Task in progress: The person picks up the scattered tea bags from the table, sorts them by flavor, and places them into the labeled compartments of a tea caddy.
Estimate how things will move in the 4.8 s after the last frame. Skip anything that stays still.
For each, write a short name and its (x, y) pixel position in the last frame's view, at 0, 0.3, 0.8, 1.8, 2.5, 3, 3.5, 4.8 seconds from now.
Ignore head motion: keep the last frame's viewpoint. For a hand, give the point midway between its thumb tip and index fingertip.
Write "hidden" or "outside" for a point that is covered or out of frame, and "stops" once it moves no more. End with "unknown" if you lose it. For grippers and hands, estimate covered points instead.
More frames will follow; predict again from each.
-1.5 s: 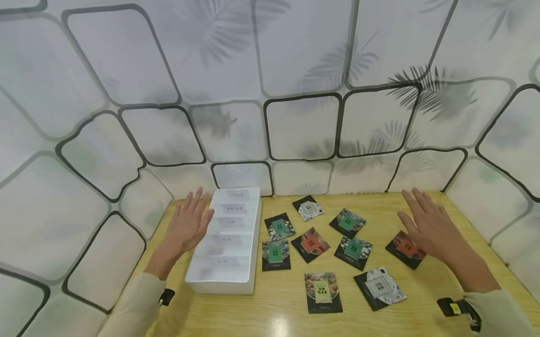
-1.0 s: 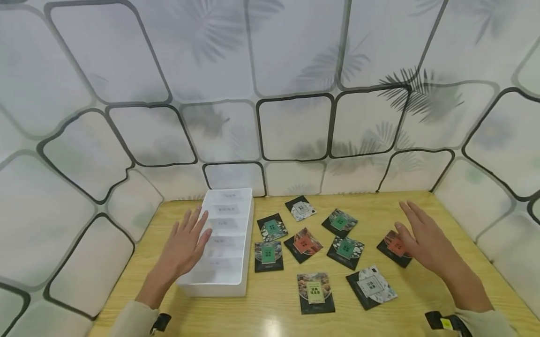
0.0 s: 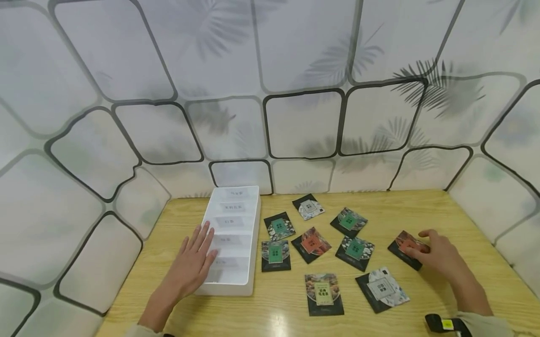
red and black tea bag: (408, 249) (407, 249) (409, 249) (412, 241) (407, 232) (406, 231) (400, 228) (352, 219)
left hand: (215, 239) (213, 239) (211, 237) (213, 228) stops
right hand: (414, 240) (412, 243) (410, 243) (411, 232) (409, 224) (409, 223) (405, 222) (361, 213)

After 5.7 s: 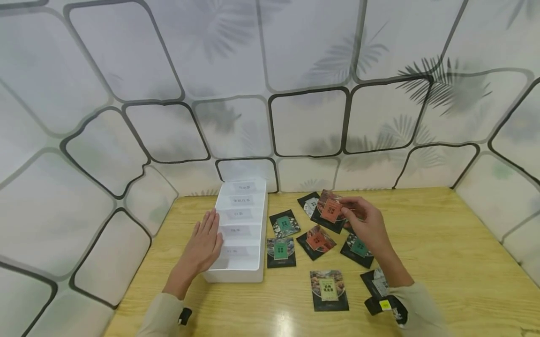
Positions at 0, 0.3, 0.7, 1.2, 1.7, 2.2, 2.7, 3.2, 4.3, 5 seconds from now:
red and black tea bag: (331, 211) (314, 215) (301, 219) (279, 222) (263, 225) (247, 237) (242, 249) (241, 255) (244, 259) (244, 259)
right hand: (340, 205) (325, 208) (310, 211) (290, 216) (274, 219) (258, 230) (249, 242) (246, 248) (267, 237) (280, 241)

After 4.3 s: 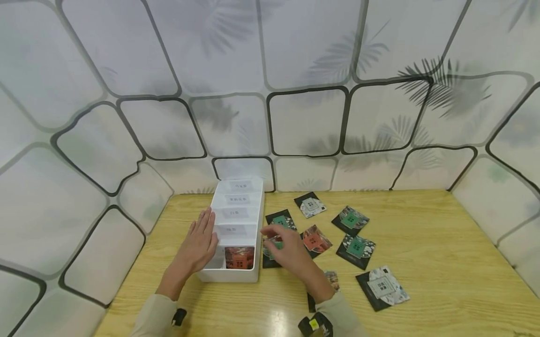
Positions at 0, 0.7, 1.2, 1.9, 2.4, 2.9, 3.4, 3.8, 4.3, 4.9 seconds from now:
green and black tea bag: (273, 252) (273, 252) (276, 250) (279, 248) (282, 242) (281, 232) (275, 230) (267, 221) (258, 217) (247, 216)
right hand: (262, 237) (275, 241) (274, 247) (274, 246) (276, 237) (281, 225) (279, 221) (272, 214) (263, 208) (253, 209)

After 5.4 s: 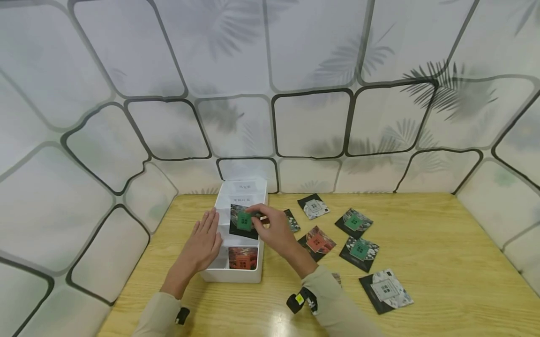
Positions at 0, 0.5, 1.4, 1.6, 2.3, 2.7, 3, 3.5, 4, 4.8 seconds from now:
green and black tea bag: (245, 221) (243, 224) (241, 234) (242, 237) (246, 236) stops
right hand: (248, 215) (246, 218) (246, 230) (245, 231) (264, 218) (278, 213) (284, 215) (285, 222) (285, 223) (290, 222)

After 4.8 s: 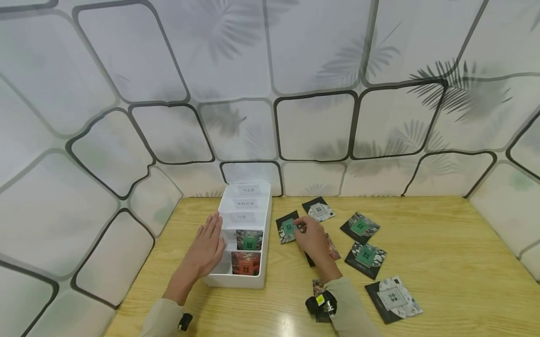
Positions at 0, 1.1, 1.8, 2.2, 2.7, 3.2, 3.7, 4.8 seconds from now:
green floral tea bag: (289, 227) (297, 226) (296, 222) (296, 224) (301, 217) (295, 215) (285, 211) (260, 193)
right hand: (294, 226) (299, 216) (301, 214) (301, 216) (301, 213) (298, 209) (288, 204) (266, 185)

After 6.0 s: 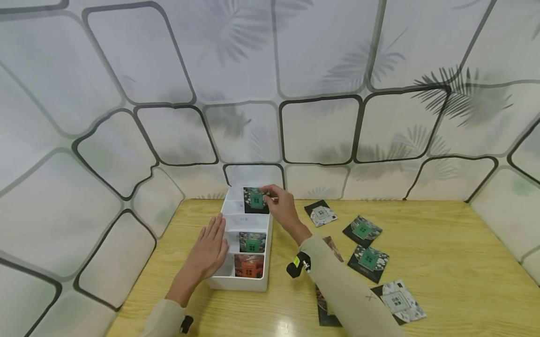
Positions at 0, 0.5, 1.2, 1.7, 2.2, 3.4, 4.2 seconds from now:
green floral tea bag: (256, 200) (264, 209) stops
right hand: (261, 193) (264, 198) (282, 202) (309, 203) (349, 198) (366, 217) (364, 224)

